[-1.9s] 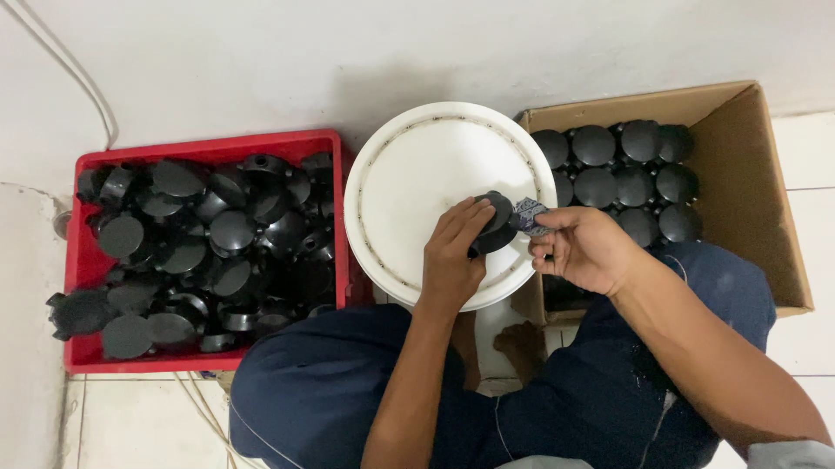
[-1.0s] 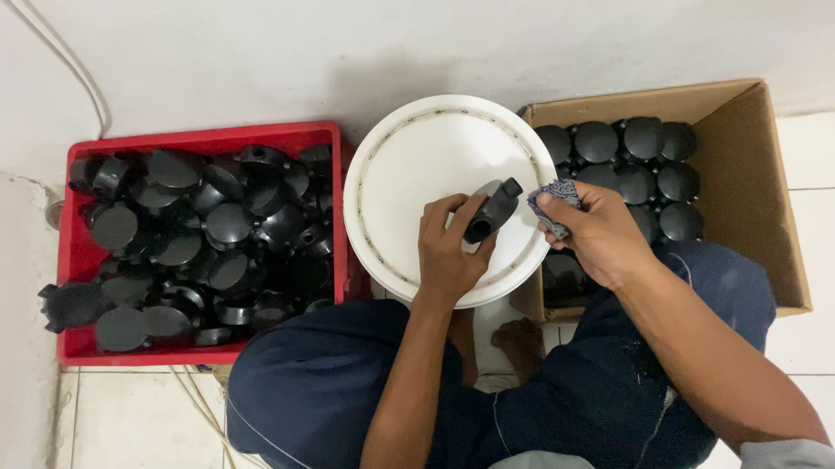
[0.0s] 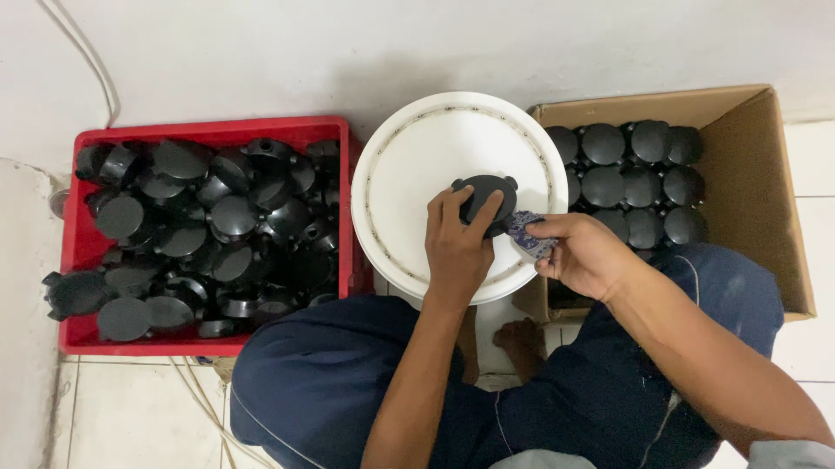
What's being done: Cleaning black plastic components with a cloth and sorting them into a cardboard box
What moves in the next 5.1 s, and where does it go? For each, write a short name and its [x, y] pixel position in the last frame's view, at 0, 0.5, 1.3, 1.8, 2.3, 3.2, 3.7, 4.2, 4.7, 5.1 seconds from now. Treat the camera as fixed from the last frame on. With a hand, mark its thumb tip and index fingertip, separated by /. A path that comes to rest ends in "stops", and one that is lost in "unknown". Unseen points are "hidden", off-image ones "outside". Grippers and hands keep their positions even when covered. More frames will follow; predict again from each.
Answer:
round black plastic junction box: [485, 203] [490, 211] [482, 212] [483, 211] [486, 210] [484, 208] [484, 206] [485, 211] [487, 210] [459, 196]
small blue patterned cloth: [528, 233] [554, 187] [482, 191] [488, 190] [502, 205] [470, 223] [457, 216] [482, 188] [508, 231] [496, 210]
left hand: [483, 220]/[499, 195] [501, 258]/[462, 178] [506, 255]/[440, 174] [507, 253]/[431, 175] [508, 252]/[431, 174] [498, 250]/[422, 179] [499, 246]/[418, 176] [505, 253]/[425, 175] [504, 248]/[425, 176] [493, 225]/[428, 170]
right hand: [527, 228]/[520, 225] [559, 190]/[553, 173] [494, 202]/[480, 193] [505, 206]/[488, 193] [519, 213]/[503, 204] [485, 241]/[471, 235] [474, 229]/[462, 220] [500, 202]/[485, 189] [525, 247]/[504, 242] [509, 224]/[494, 209]

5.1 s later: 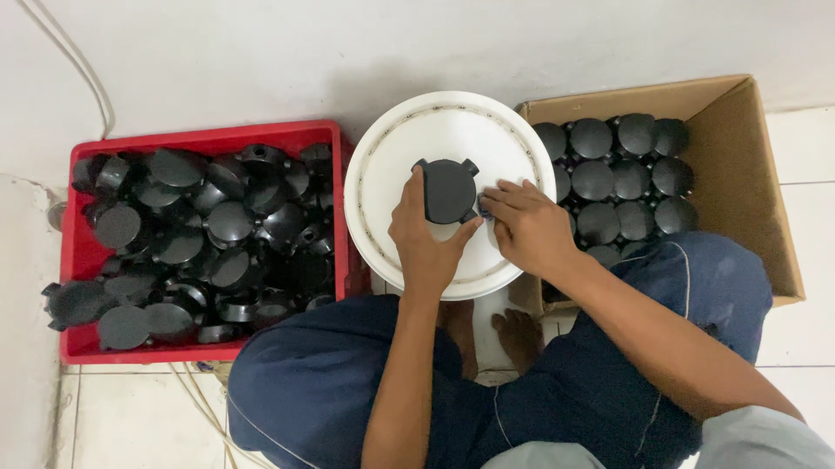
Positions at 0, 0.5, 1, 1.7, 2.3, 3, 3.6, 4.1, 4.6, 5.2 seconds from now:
round black plastic junction box: [446, 190] [505, 199] [675, 164] [676, 190] [644, 176] stops
small blue patterned cloth: [485, 205] [494, 207] [502, 209] stops
left hand: [480, 218]/[415, 165] [466, 197]/[496, 182] [655, 179]/[632, 146] [668, 210]/[643, 203] [657, 198]/[626, 202] [658, 185]/[631, 186] [550, 105]/[551, 113] [199, 192]/[207, 193] [204, 274]/[206, 271] [214, 270]/[221, 268]
right hand: [498, 217]/[482, 203] [515, 219]/[522, 156] [714, 178]/[727, 134] [689, 198]/[698, 192] [654, 184]/[664, 177] [690, 184]/[703, 167] [664, 99]/[660, 64] [328, 180]/[315, 158] [252, 234]/[259, 228] [251, 254]/[254, 245]

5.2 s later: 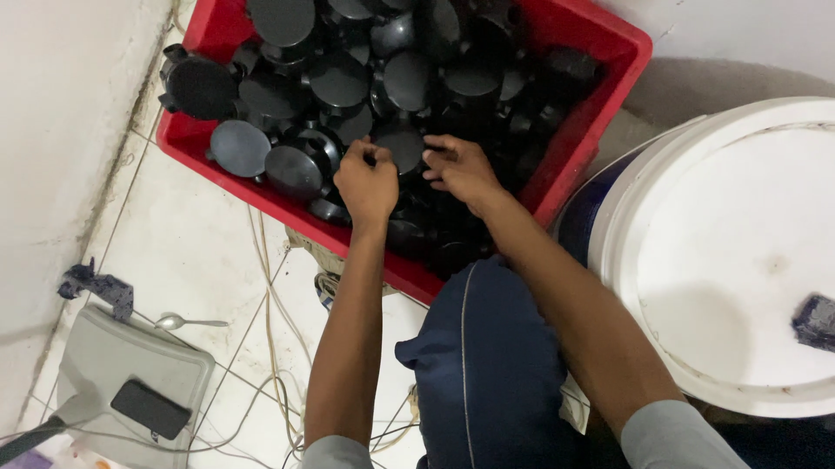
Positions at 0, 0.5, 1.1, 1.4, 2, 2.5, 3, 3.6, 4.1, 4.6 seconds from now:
small blue patterned cloth: [817, 322] [817, 322] [817, 322] [817, 322] [809, 318] outside [791, 283] [812, 268] [800, 296] [779, 309]
round black plastic junction box: [398, 149] [452, 148] [823, 203] [811, 266] [806, 283] [814, 293] [791, 288] [797, 294] stops
left hand: [376, 152]/[382, 152] [422, 158]/[431, 156] [782, 215]/[788, 215] [789, 290]/[783, 287] [765, 289]/[769, 292] [806, 352]/outside [787, 348]/[809, 217] [777, 348]/[803, 215] [775, 344]/[803, 215] [773, 335]/[803, 211]
right hand: [423, 155]/[424, 141] [479, 156]/[485, 139] outside outside outside outside outside outside outside/[829, 328] [824, 371]/[799, 351]

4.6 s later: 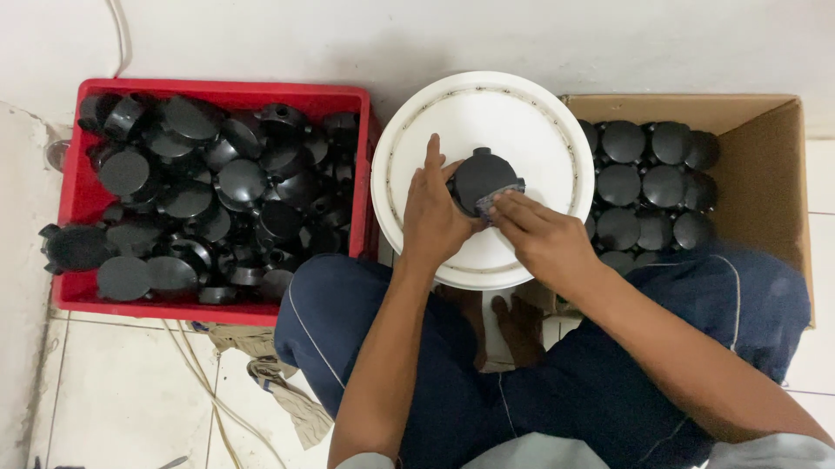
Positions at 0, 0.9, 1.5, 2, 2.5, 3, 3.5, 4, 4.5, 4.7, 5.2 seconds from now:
small blue patterned cloth: [496, 202] [480, 153] [482, 158] [495, 171] [503, 207] [520, 186] [539, 161] [501, 200] [492, 199] [513, 171] [520, 180]
left hand: [487, 218]/[435, 139] [487, 218]/[432, 136] [489, 223]/[432, 135] [488, 222]/[433, 135] [490, 219]/[467, 146] [468, 153]/[477, 208] [507, 229]/[465, 145] [502, 227]/[454, 142] [499, 231]/[446, 135] [502, 231]/[452, 133] [504, 230]/[452, 131]
right hand: [507, 222]/[496, 219] [491, 169]/[478, 162] [498, 172]/[484, 166] [513, 185]/[497, 175] [518, 223]/[499, 219] [521, 194]/[525, 173] [547, 169]/[546, 155] [516, 217]/[499, 210] [503, 221]/[488, 218] [525, 185]/[511, 177] [532, 193]/[519, 186]

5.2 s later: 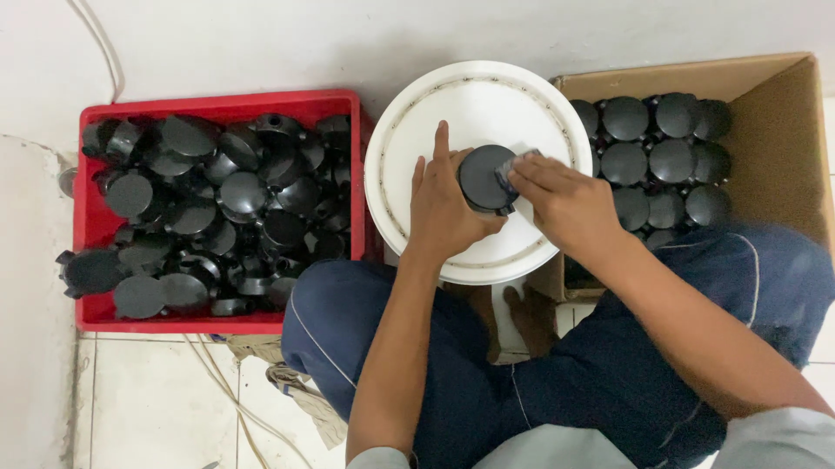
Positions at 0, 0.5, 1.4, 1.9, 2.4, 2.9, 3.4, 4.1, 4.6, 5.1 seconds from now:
small blue patterned cloth: [514, 171] [510, 192] [558, 151] [522, 155] [547, 162] [531, 176] [500, 176] [566, 128] [549, 172] [550, 171]
round black plastic junction box: [489, 177] [491, 179] [501, 171] [496, 175] [513, 178] [496, 170] [500, 171] [499, 173] [500, 177] [501, 180]
left hand: [501, 222]/[440, 126] [499, 222]/[443, 126] [513, 197]/[492, 140] [510, 190]/[488, 148] [538, 222]/[502, 154] [503, 189]/[481, 155] [499, 193]/[484, 158] [503, 192]/[484, 156] [495, 201]/[487, 161] [506, 200]/[491, 163]
right hand: [527, 183]/[513, 177] [524, 205]/[506, 201] [575, 159]/[562, 142] [547, 168]/[527, 156] [560, 173]/[549, 154] [538, 181]/[540, 162] [516, 180]/[512, 170] [563, 136]/[564, 125] [539, 168]/[525, 175] [568, 173]/[551, 167]

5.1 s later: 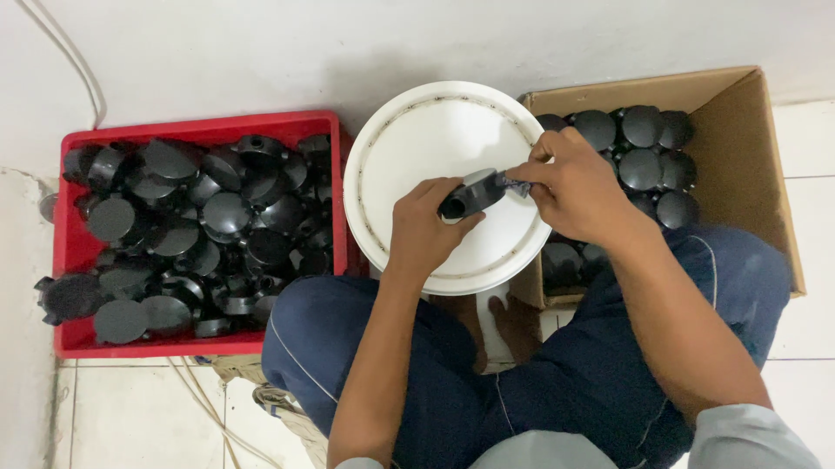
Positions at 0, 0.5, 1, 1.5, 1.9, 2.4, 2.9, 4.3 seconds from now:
small blue patterned cloth: [517, 184] [482, 203] [504, 200] [535, 168] [540, 180] [524, 168] [468, 217] [483, 167]
round black plastic junction box: [472, 194] [480, 184] [480, 178] [476, 178] [485, 193] [481, 205] [473, 191] [475, 197]
left hand: [478, 213]/[462, 178] [466, 207]/[461, 177] [475, 204]/[464, 162] [480, 207]/[467, 178] [459, 203]/[475, 184] [490, 256]/[462, 166] [474, 224]/[434, 154] [461, 194]/[462, 157]
right hand: [534, 185]/[518, 180] [496, 213]/[479, 207] [507, 196]/[498, 194] [534, 174]/[524, 158] [544, 179]/[543, 183] [510, 169]/[511, 161] [483, 221]/[464, 213] [509, 183]/[486, 164]

